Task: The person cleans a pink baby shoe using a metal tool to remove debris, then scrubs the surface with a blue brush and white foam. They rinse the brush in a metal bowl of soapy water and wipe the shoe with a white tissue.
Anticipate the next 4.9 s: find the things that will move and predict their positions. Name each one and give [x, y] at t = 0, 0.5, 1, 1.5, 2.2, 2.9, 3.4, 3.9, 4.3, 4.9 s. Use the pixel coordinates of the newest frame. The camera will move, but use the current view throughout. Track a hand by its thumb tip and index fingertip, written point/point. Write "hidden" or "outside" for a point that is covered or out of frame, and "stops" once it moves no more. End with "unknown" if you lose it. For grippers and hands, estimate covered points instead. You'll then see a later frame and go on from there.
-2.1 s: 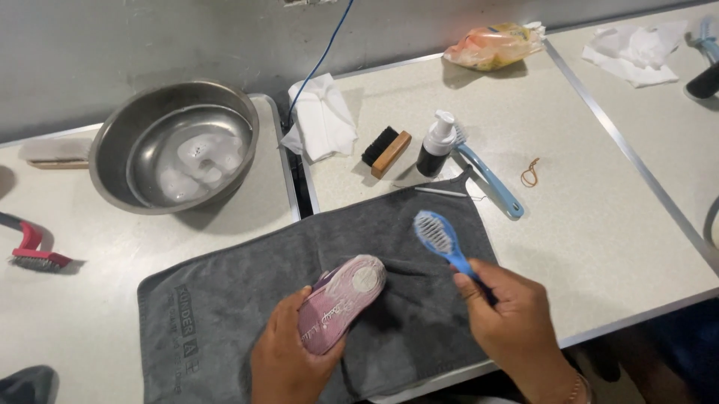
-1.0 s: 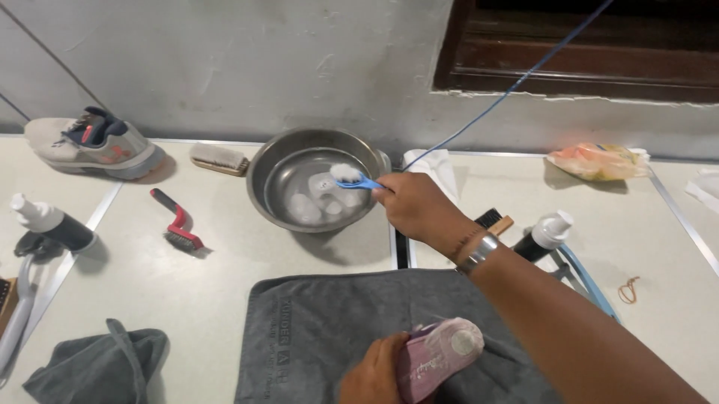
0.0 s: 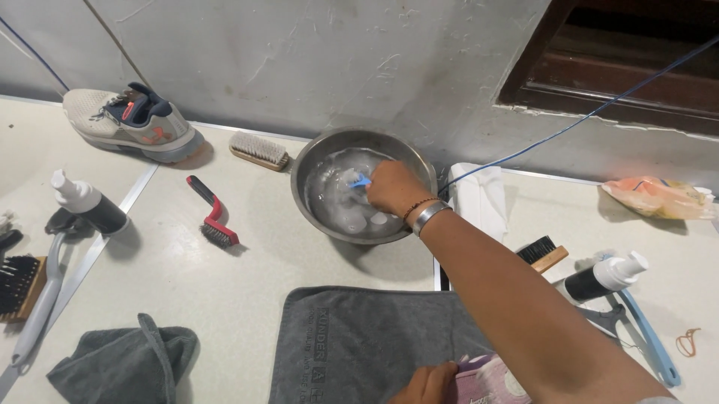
pink baby shoe: [488, 383] [489, 383] [495, 380] [497, 379] [495, 384] [494, 387] [489, 388] [488, 393] [484, 394] [476, 395]
bright blue double-sided brush: [367, 182] [369, 182] [376, 184] [376, 185] [372, 188] [373, 182] [401, 159] [429, 172] [444, 170] [580, 302]
left hand: [448, 371]/[456, 369] [465, 384]/[454, 364] [462, 382]/[455, 362] [460, 381]/[456, 362] [469, 394]/[459, 364] [454, 394]/[453, 365] [461, 396]/[453, 363] outside/[451, 365] outside/[449, 363] outside/[444, 361]
right hand: [370, 186]/[377, 199] [377, 186]/[380, 196] [392, 189]/[384, 201] [388, 194]/[384, 205] [375, 193]/[359, 185] [386, 187]/[362, 178] [407, 170]/[391, 154] [440, 186]/[426, 164] [451, 185]/[444, 159] [589, 326]/[576, 288]

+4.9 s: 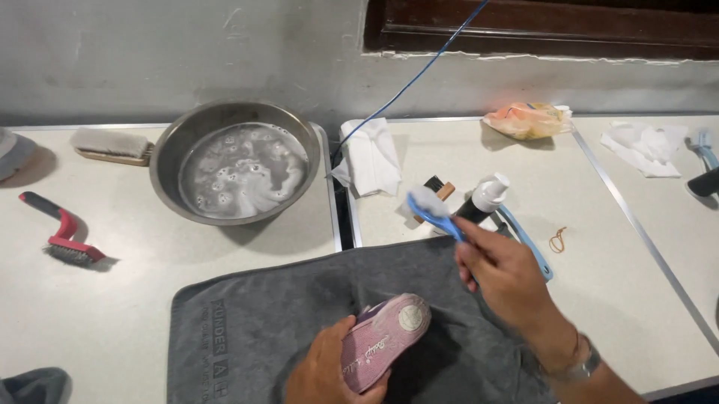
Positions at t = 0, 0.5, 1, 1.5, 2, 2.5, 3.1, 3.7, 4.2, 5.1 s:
bright blue double-sided brush: [453, 229] [489, 291] [474, 297] [492, 341] [479, 347] [446, 348] [429, 369] [452, 346] [439, 364] [438, 360]
left hand: [387, 377]/[349, 318] [376, 383]/[334, 318] [378, 380]/[337, 320] [379, 377]/[340, 319] [381, 377]/[344, 321] [377, 382]/[350, 324] [373, 370]/[357, 331] [375, 373]/[345, 324] [378, 377]/[349, 321] [384, 365]/[355, 335]
right hand: [462, 249]/[449, 217] [499, 315]/[489, 275] [486, 318]/[471, 281] [487, 358]/[487, 349] [474, 352]/[463, 343] [438, 356]/[462, 369] [415, 373]/[437, 387] [442, 346]/[453, 365] [425, 366]/[446, 382] [425, 363]/[439, 375]

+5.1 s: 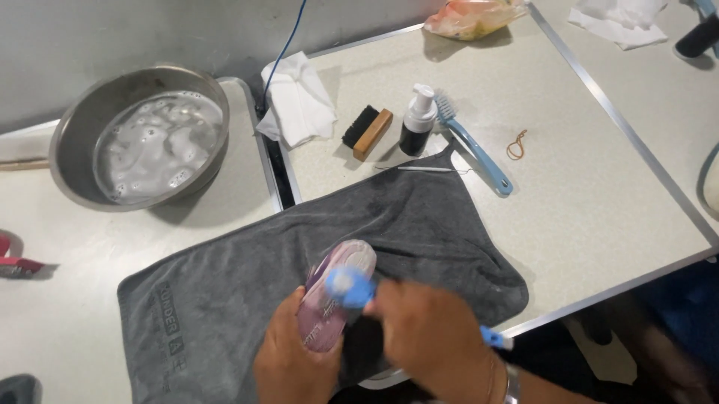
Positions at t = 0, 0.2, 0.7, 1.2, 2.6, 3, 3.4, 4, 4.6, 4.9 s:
bright blue double-sided brush: [384, 301] [403, 271] [396, 284] [385, 286] [365, 279] [383, 282] [405, 283] [390, 254] [419, 289] [406, 297]
right hand: [370, 306]/[387, 315] [399, 274]/[401, 284] [386, 286]/[398, 299] [373, 289]/[389, 304] [354, 284]/[372, 294] [373, 283]/[391, 297] [395, 287]/[413, 298] [378, 259]/[399, 271] [437, 297]/[434, 306] [404, 304]/[412, 311]

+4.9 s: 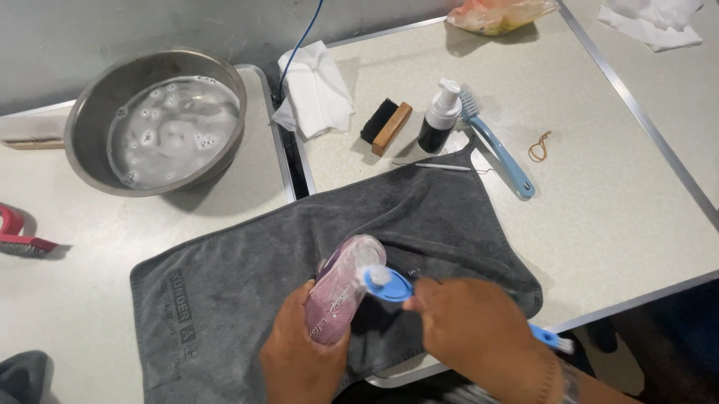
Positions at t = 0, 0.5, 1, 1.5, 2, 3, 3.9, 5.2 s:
bright blue double-sided brush: [421, 297] [411, 291] [382, 318] [401, 275] [375, 326] [398, 297] [420, 251] [458, 241]
right hand: [419, 304]/[427, 312] [406, 295]/[427, 312] [391, 326]/[393, 335] [391, 274]/[407, 295] [360, 330]/[385, 342] [403, 303]/[391, 309] [419, 258]/[414, 264] [324, 80]/[334, 60]

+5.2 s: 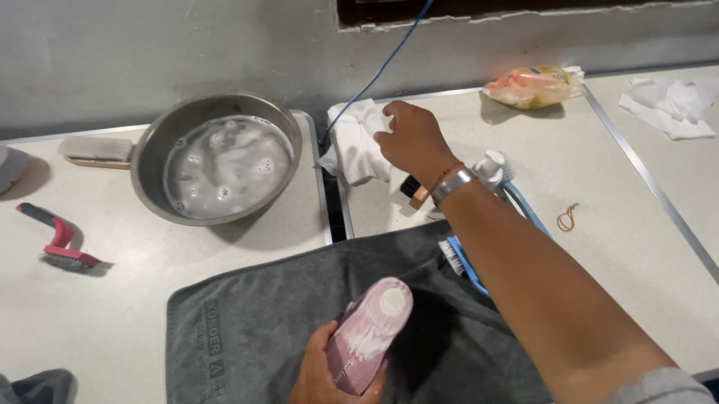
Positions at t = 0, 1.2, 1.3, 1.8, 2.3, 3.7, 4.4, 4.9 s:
white tissue: [363, 140] [425, 104] [442, 89] [365, 311] [381, 334] [382, 317] [386, 325] [384, 324]
left hand: [386, 365]/[332, 323] [387, 365]/[337, 321] [386, 365]/[337, 321] [394, 366]/[337, 322] [387, 362]/[329, 326] [395, 368]/[324, 327] [380, 368]/[320, 336] [376, 367]/[322, 340]
right hand: [377, 132]/[385, 115] [469, 63]/[481, 60] [480, 69]/[496, 66] outside/[395, 371] outside/[429, 357] [440, 332]/[456, 262] [398, 393]/[368, 340] outside/[374, 354]

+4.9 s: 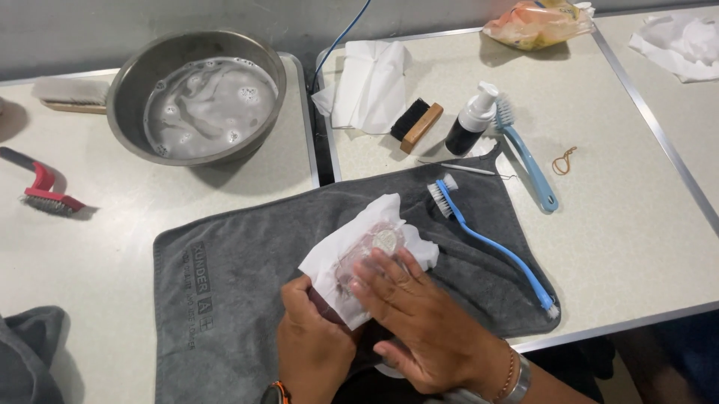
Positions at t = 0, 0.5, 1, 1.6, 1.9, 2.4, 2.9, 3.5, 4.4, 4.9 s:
pink baby shoe: [357, 273] [351, 272] [349, 273] [345, 269] [338, 263] [341, 265] [342, 263] [342, 260] [335, 268] [340, 266]
white tissue: [364, 258] [363, 257] [361, 259] [361, 263] [358, 261] [361, 264] [362, 263] [362, 257] [347, 229] [380, 178]
left hand: [360, 307]/[307, 282] [368, 310]/[307, 282] [367, 304]/[298, 281] [324, 307]/[300, 249] [306, 305]/[296, 237] [304, 305]/[300, 236] [311, 302]/[298, 234] [316, 302]/[299, 233] [320, 307]/[303, 239] [322, 309]/[287, 236]
right hand: [373, 345]/[352, 286] [399, 314]/[392, 258] [451, 306]/[440, 277] [443, 317]/[427, 295] [441, 318]/[424, 297] [436, 318]/[418, 301] [434, 317]/[419, 302] [408, 306]/[416, 305] [378, 221]/[378, 220] [432, 180]/[431, 174]

